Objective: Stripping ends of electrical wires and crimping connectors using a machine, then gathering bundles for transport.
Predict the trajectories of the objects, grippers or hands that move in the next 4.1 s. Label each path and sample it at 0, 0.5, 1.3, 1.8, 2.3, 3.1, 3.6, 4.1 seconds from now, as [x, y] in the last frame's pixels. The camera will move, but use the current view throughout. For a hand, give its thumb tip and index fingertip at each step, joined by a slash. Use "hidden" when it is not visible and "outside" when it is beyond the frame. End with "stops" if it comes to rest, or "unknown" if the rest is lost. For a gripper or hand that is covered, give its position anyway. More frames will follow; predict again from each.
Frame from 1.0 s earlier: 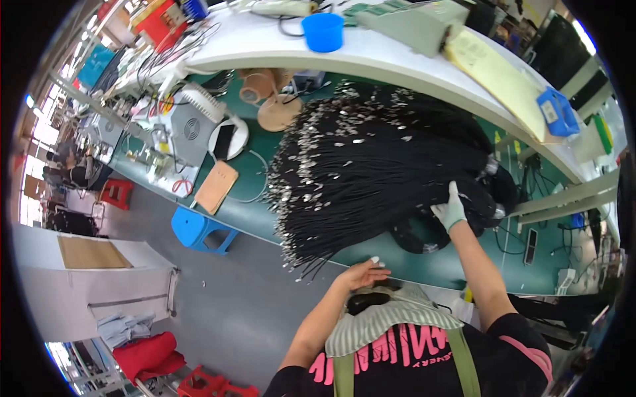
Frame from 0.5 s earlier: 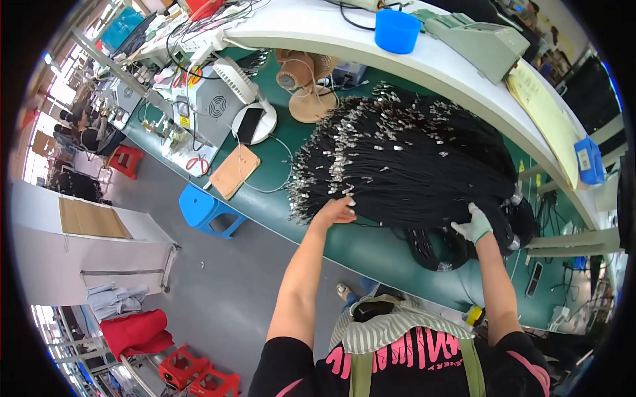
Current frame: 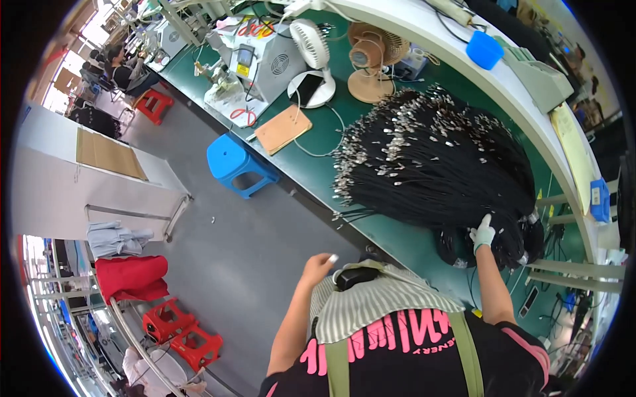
small black device with orange tab and white cord: hidden hidden hidden hidden hidden [148, 110] [134, 96] [131, 101]
left hand: [333, 259]/[332, 261] [249, 277]/[246, 263] [159, 198]/[159, 192] [120, 148]/[122, 144] [133, 126]/[133, 125] [130, 118]/[134, 108] [129, 105]/[134, 104] [138, 99]/[140, 98]
right hand: [488, 213]/[480, 224] [262, 248]/[267, 237] [160, 168]/[167, 165] [174, 133]/[184, 130] [169, 103]/[177, 111] [145, 107]/[150, 113] [128, 91]/[132, 97] [124, 93]/[130, 97]

